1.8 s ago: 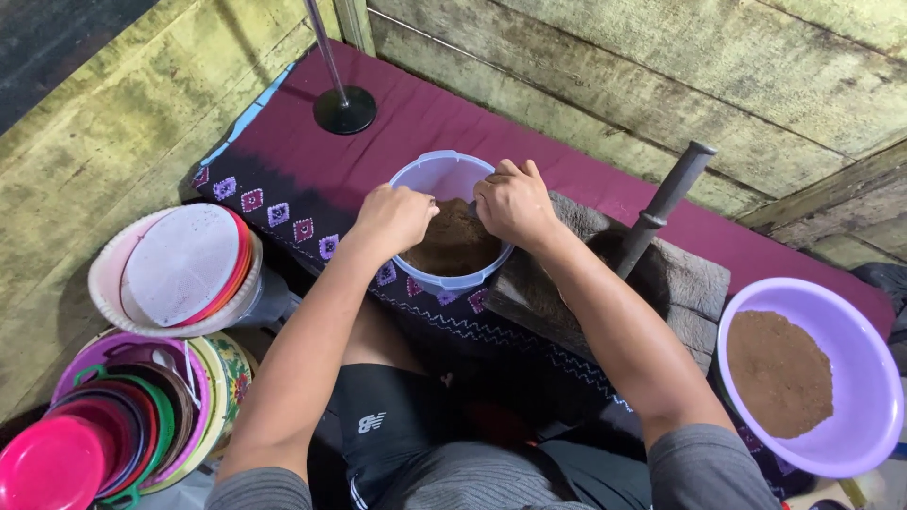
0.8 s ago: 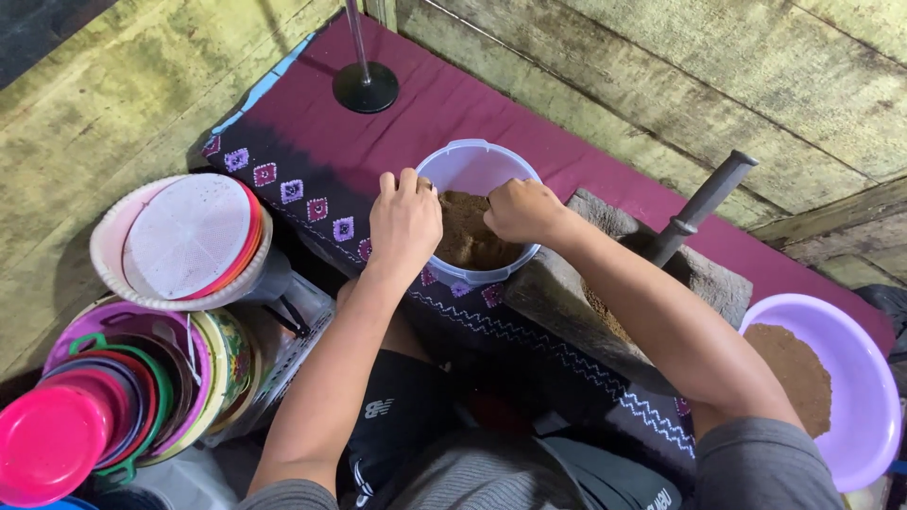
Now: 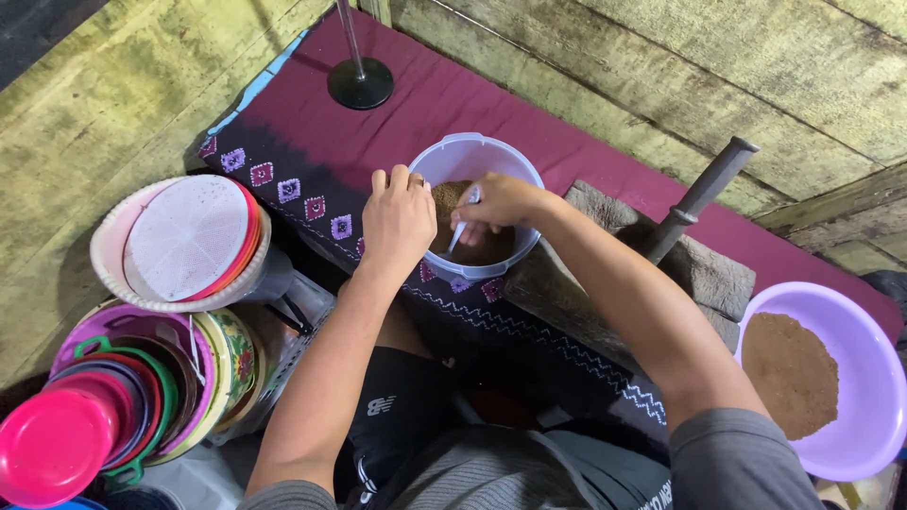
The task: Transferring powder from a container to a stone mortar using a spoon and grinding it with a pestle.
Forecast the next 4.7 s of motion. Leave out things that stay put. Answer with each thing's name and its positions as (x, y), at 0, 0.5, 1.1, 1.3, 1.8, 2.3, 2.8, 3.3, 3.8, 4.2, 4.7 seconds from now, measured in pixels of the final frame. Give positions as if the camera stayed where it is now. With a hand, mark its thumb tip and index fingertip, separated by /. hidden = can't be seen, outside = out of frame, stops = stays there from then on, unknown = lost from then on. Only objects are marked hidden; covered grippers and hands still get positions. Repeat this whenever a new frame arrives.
metal spoon: (463, 220) (460, 214) (489, 193) (474, 196) (475, 183) (485, 200) (490, 202) (494, 205) stops
small silver spoon: (422, 183) (421, 184) (422, 182) (418, 181) (419, 182) (417, 182) (418, 181) (442, 187) (465, 193) hidden hidden
left hand: (424, 187)/(416, 186) (423, 185)/(416, 191) (425, 184)/(417, 189) (424, 185)/(414, 186) (424, 183)/(414, 178) (422, 183)/(414, 180) (422, 182)/(415, 181) (464, 175)/(453, 180) (470, 200)/(455, 213) (480, 172)/(476, 167) (442, 174)/(434, 173)
right hand: (454, 216)/(453, 221) (447, 203)/(452, 218) (483, 190)/(481, 202) (474, 179)/(463, 193) (476, 169)/(469, 182) (484, 193)/(493, 193) (475, 201)/(479, 207) (507, 193)/(509, 198) stops

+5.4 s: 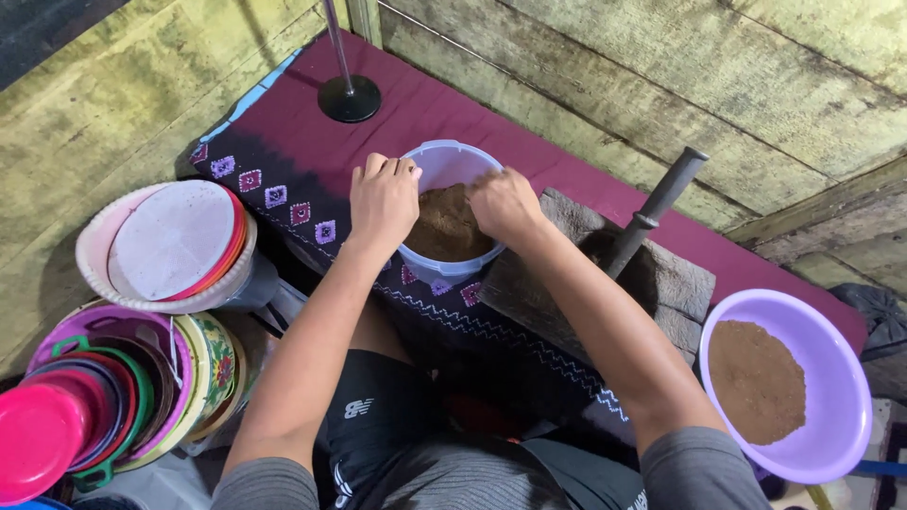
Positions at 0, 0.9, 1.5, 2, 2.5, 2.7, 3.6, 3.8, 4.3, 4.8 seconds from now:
metal spoon: hidden hidden hidden hidden (483, 216) (482, 210) (484, 213) (482, 213) (484, 209) (482, 191)
small silver spoon: hidden hidden hidden hidden (421, 193) (434, 222) hidden hidden (461, 192) (424, 182)
left hand: (416, 171)/(409, 168) (415, 179)/(411, 186) (414, 166)/(410, 175) (411, 175)/(405, 189) (423, 174)/(412, 177) (437, 200)/(425, 208) (449, 183)/(444, 178) (449, 182)/(440, 182) (457, 188)/(453, 195) (427, 186)/(414, 193)
right hand: (472, 198)/(475, 203) (479, 210)/(486, 215) (454, 217)/(463, 224) (469, 230)/(474, 235) (486, 192)/(498, 199) (492, 195)/(499, 197) (489, 193)/(498, 202) (489, 194)/(497, 199) (489, 194)/(497, 201) (479, 188)/(485, 187)

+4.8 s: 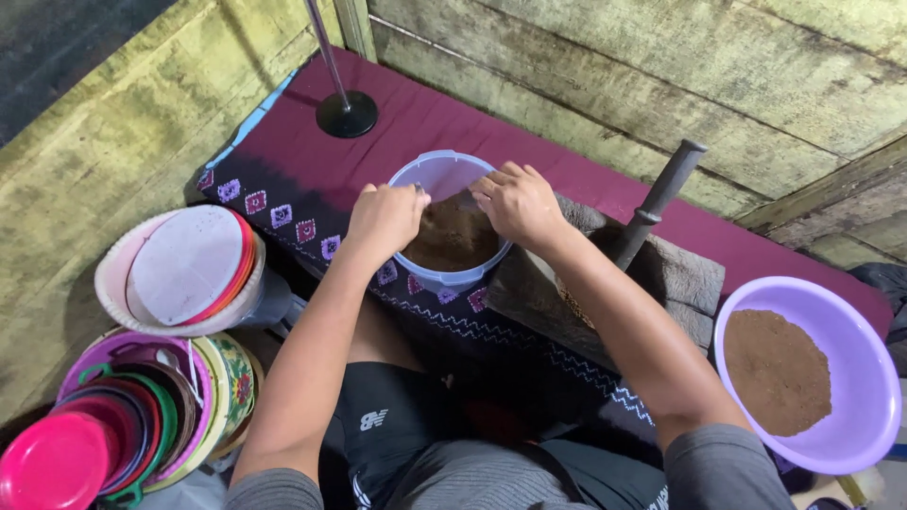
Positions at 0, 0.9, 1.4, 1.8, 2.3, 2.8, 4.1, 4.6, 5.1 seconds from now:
metal spoon: (479, 200) (475, 205) (476, 182) (459, 163) (498, 165) (643, 276) (642, 269) (607, 280) (612, 287)
small silver spoon: (421, 194) (401, 203) stops
left hand: (424, 199)/(412, 206) (401, 180)/(387, 159) (402, 173)/(422, 163) (392, 182)/(435, 164) (421, 183)/(473, 164) (540, 206)/(574, 201) (555, 214)/(580, 207) stops
right hand: (476, 197)/(481, 196) (462, 210)/(481, 225) (482, 165)/(475, 180) (476, 130)/(465, 151) (514, 132)/(505, 154) (687, 253)/(666, 273) (659, 262)/(648, 266) (619, 287)/(617, 283) (615, 292)/(610, 286)

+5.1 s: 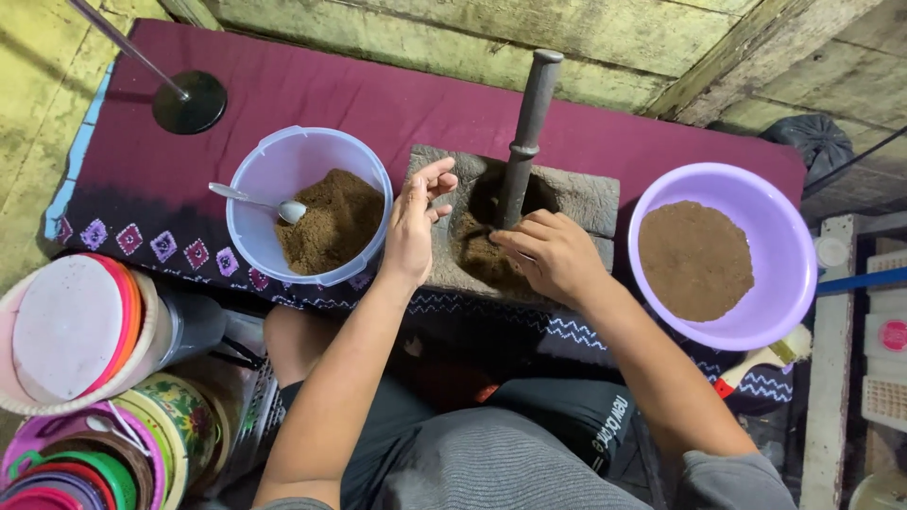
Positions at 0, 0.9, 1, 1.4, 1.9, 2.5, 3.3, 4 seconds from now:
metal spoon: (497, 238) (326, 193) (313, 207) (319, 202) (258, 154) (275, 158) (569, 220) (501, 222)
left hand: (416, 177)/(449, 162) (193, 191)/(222, 179) (189, 193)/(217, 181) (193, 195)/(219, 186) (199, 199)/(229, 160) (230, 192)/(276, 145) (445, 173)/(468, 156) (436, 210)/(455, 187)
right hand: (501, 243)/(497, 238) (339, 180)/(339, 178) (318, 191)/(323, 192) (305, 191)/(304, 191) (253, 112)/(253, 132) (273, 108)/(273, 134) (586, 198)/(572, 211) (524, 231)/(517, 225)

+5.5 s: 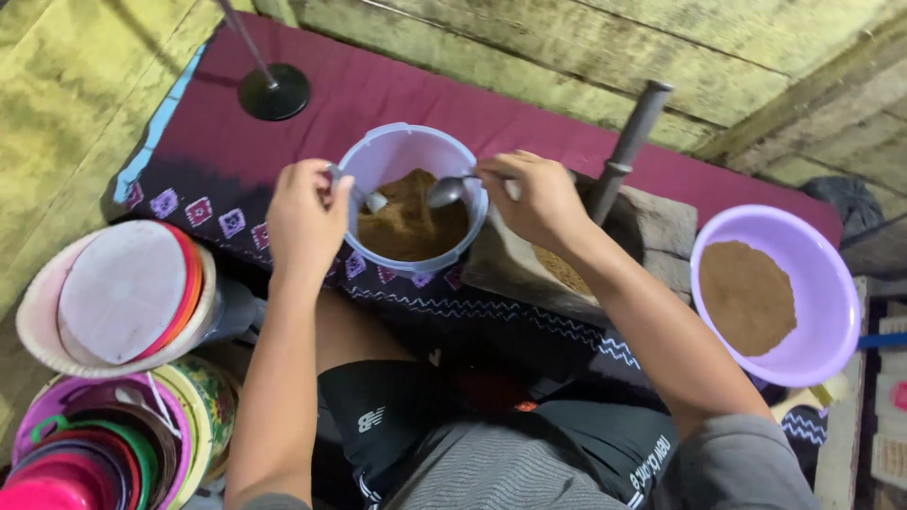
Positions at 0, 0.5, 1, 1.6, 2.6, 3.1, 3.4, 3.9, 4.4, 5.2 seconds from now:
metal spoon: (456, 187) (418, 183) (383, 207) (420, 182) (404, 181) (396, 180) hidden hidden hidden hidden
small silver spoon: (356, 190) (357, 171) (361, 152) (358, 158) hidden hidden hidden hidden hidden hidden
left hand: (347, 180)/(325, 171) (350, 155)/(342, 162) (346, 154)/(342, 160) (345, 156)/(343, 161) (365, 166)/(356, 172) (359, 170)/(350, 169) (350, 162)/(342, 163) (373, 165)/(370, 163) (360, 178)/(353, 187) (369, 187)/(366, 192)
right hand: (484, 174)/(476, 173) (411, 185)/(410, 184) (381, 204)/(378, 214) (413, 188)/(409, 191) (413, 158)/(424, 158) (406, 158)/(413, 163) (411, 160)/(419, 163) (416, 152)/(432, 160) (417, 153)/(431, 158) (406, 174)/(417, 179)

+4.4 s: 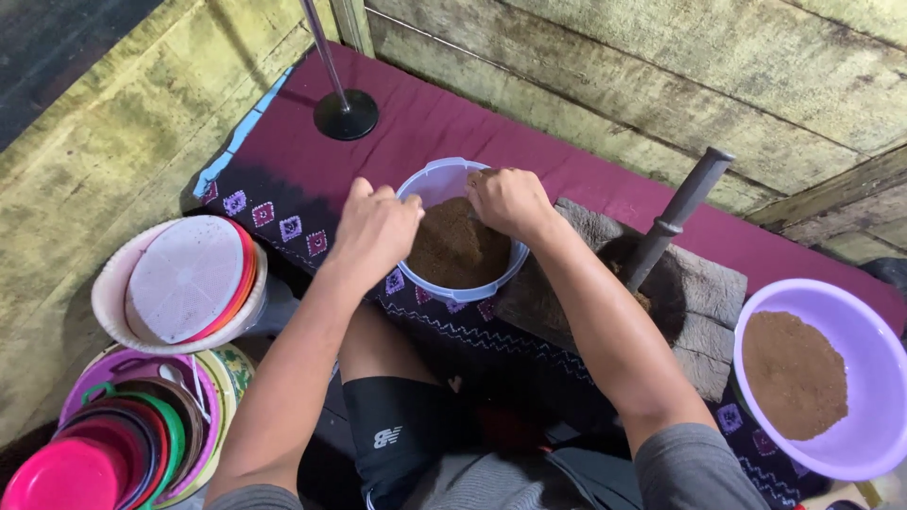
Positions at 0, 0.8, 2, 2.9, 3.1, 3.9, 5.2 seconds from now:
left hand: (419, 208)/(410, 215) (424, 217)/(421, 221) (426, 225)/(422, 225) (411, 214)/(408, 213) (421, 221)/(414, 223) (413, 205)/(408, 198) (417, 207)/(409, 202)
right hand: (474, 191)/(486, 196) (460, 207)/(469, 213) (482, 211)/(488, 216) (472, 213)/(481, 223) (458, 211)/(475, 223) (446, 245)/(439, 253) (458, 213)/(455, 212)

